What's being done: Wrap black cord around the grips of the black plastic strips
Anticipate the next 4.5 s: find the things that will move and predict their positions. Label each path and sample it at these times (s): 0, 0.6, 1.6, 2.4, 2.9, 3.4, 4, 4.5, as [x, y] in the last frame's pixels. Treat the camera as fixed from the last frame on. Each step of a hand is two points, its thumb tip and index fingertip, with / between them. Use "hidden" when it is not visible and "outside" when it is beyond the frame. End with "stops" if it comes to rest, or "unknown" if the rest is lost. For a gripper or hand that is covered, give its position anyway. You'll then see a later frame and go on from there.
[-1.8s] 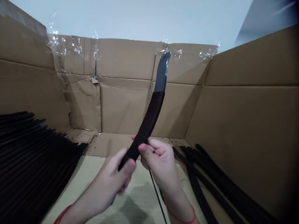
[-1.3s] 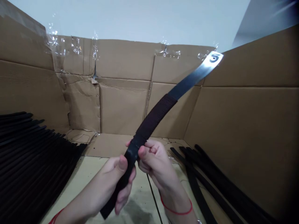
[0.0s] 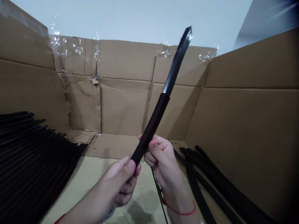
black plastic strip with cord-wrapped grip: [154, 123] [148, 119] [152, 127] [144, 121] [141, 124] [144, 122] [145, 124] [143, 120]
black cord: [160, 196] [161, 205] [152, 197] [156, 203] [150, 197] [149, 199] stops
left hand: [137, 157]/[138, 174] [130, 149]/[131, 166] [128, 146]/[132, 162] [128, 147]/[130, 163] [125, 144]/[129, 161] [128, 147]/[133, 168] [127, 146]/[131, 166] [133, 152]/[130, 162]
right hand: [151, 137]/[139, 139] [139, 138]/[134, 143] [136, 140]/[127, 139] [133, 140]/[129, 146] [130, 140]/[128, 145] [131, 144]/[124, 144] [132, 140]/[124, 142] [131, 141]/[127, 144]

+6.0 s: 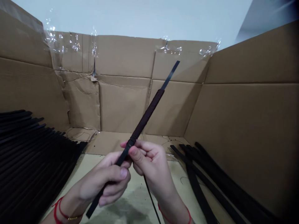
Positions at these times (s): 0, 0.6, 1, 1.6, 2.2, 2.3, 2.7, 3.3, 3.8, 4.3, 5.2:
black plastic strip with cord-wrapped grip: [146, 118] [141, 122] [135, 120] [134, 117] [144, 116] [148, 116] [140, 116] [139, 119] [146, 119] [150, 118] [142, 112]
black cord: [151, 198] [152, 193] [147, 192] [150, 192] [151, 192] [155, 190] [155, 199] [154, 197] [153, 199] [148, 198] [152, 197]
left hand: [131, 170]/[123, 170] [140, 160]/[135, 164] [140, 157]/[135, 149] [145, 160]/[139, 157] [128, 142]/[135, 149] [129, 144]/[135, 151] [127, 141]/[125, 157] [127, 144]/[127, 163] [127, 141]/[126, 160] [131, 148]/[130, 169] [117, 152]/[115, 181]
right hand: [129, 145]/[121, 146] [138, 135]/[126, 137] [134, 135]/[128, 143] [136, 134]/[127, 139] [133, 135]/[126, 139] [134, 136]/[128, 143] [128, 139]/[126, 142] [125, 140]/[124, 146] [124, 144]/[121, 146] [137, 137]/[131, 137] [130, 147]/[131, 158]

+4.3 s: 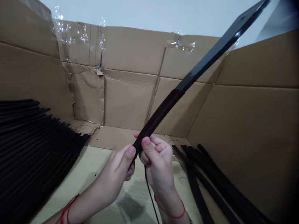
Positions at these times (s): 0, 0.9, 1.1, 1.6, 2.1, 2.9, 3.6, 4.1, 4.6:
black plastic strip with cord-wrapped grip: [157, 116] [150, 109] [143, 112] [129, 116] [132, 127] [106, 143] [108, 144] [116, 149] [125, 156]
black cord: [150, 194] [156, 195] [163, 208] [158, 209] [152, 197] outside [151, 218] outside outside
left hand: [135, 145]/[132, 164] [122, 148]/[119, 175] [127, 145]/[138, 153] [123, 137]/[137, 133] [130, 144]/[136, 145] [108, 150]/[110, 154] [111, 154]/[113, 157] [118, 161]/[119, 164] [124, 173]/[124, 180]
right hand: [143, 134]/[136, 133] [135, 144]/[136, 154] [134, 142]/[134, 157] [126, 144]/[125, 157] [129, 160]/[127, 155] [133, 192]/[132, 195] [121, 141]/[121, 150] [122, 174]/[119, 178] [123, 179]/[125, 184]

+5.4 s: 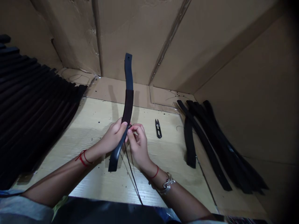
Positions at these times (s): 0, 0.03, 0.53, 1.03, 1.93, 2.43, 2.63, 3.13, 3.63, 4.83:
black plastic strip with cord-wrapped grip: [128, 108] [128, 108] [126, 107] [124, 106] [123, 106] [120, 106] [122, 106] [122, 105] [124, 104] [129, 107]
black thread snips: [158, 128] [158, 128] [157, 125] [143, 124] [132, 129] [134, 130] [133, 130] [136, 130] [135, 136] [134, 135]
left hand: [127, 121]/[128, 127] [127, 121]/[128, 127] [126, 119]/[129, 123] [125, 119]/[128, 123] [124, 118]/[127, 121] [124, 117]/[127, 120] [125, 118]/[127, 121] [123, 118]/[126, 121] [124, 118]/[127, 122] [128, 124]/[127, 132]
right hand: [128, 130]/[128, 132] [128, 129]/[128, 132] [155, 125]/[158, 124] [132, 125]/[136, 124] [124, 131]/[127, 132] [123, 134]/[131, 133] [122, 136]/[130, 134] [138, 121]/[129, 127] [135, 125]/[130, 137] [132, 127]/[132, 140]

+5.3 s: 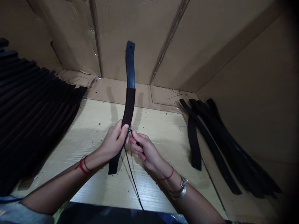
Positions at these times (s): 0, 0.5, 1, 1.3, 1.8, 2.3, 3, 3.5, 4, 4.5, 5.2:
black plastic strip with cord-wrapped grip: [129, 108] [121, 104] [119, 108] [120, 107] [120, 108] [119, 109] [96, 94] [118, 102] [123, 102] stops
black cord: [131, 173] [129, 172] [129, 173] [130, 173] [129, 173] [126, 154] [129, 161] stops
black thread snips: [135, 138] [151, 123] [143, 119] [143, 119] [143, 119] [143, 119] [143, 119] [146, 119] [153, 125] [133, 132] [132, 132]
bare black plastic strip: [192, 136] [192, 136] [194, 133] [196, 132] [202, 133] [137, 141] [133, 142] [134, 127] stops
left hand: [128, 124]/[128, 132] [122, 116]/[125, 120] [123, 117]/[124, 121] [123, 116]/[124, 121] [124, 116]/[124, 121] [123, 116]/[124, 121] [100, 100]/[104, 105] [120, 112]/[124, 117] [123, 117]/[129, 122] [125, 120]/[130, 123] [126, 121]/[130, 124]
right hand: [132, 129]/[133, 143] [145, 124]/[148, 120] [188, 142]/[193, 141] [193, 138]/[198, 145] [198, 135]/[201, 143] [133, 148]/[136, 152] [137, 130]/[144, 134] [146, 121]/[147, 122] [155, 128]/[150, 113] [134, 135]/[131, 141] [134, 136]/[131, 140]

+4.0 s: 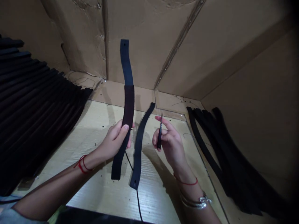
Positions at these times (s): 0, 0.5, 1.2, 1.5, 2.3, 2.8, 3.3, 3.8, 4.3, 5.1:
black plastic strip with cord-wrapped grip: [129, 108] [130, 109] [131, 109] [131, 109] [135, 114] [128, 111] [132, 113] [136, 119] [132, 112] [137, 119]
black thread snips: [160, 133] [140, 140] [139, 140] [138, 141] [140, 143] [137, 144] [138, 144] [140, 146] [138, 145] [140, 146]
left hand: [128, 123]/[133, 127] [130, 126]/[134, 129] [131, 126]/[135, 130] [131, 126]/[135, 129] [135, 132]/[137, 138] [130, 127]/[134, 130] [127, 129]/[137, 127] [134, 140]/[141, 135] [131, 133]/[136, 127] [134, 136]/[140, 133]
right hand: [161, 136]/[155, 119] [138, 142]/[135, 147] [138, 143]/[134, 146] [138, 142]/[134, 146] [138, 145]/[136, 145] [136, 148]/[134, 149] [137, 147]/[143, 140] [140, 146]/[147, 149] [139, 148]/[147, 152] [140, 148]/[146, 153]

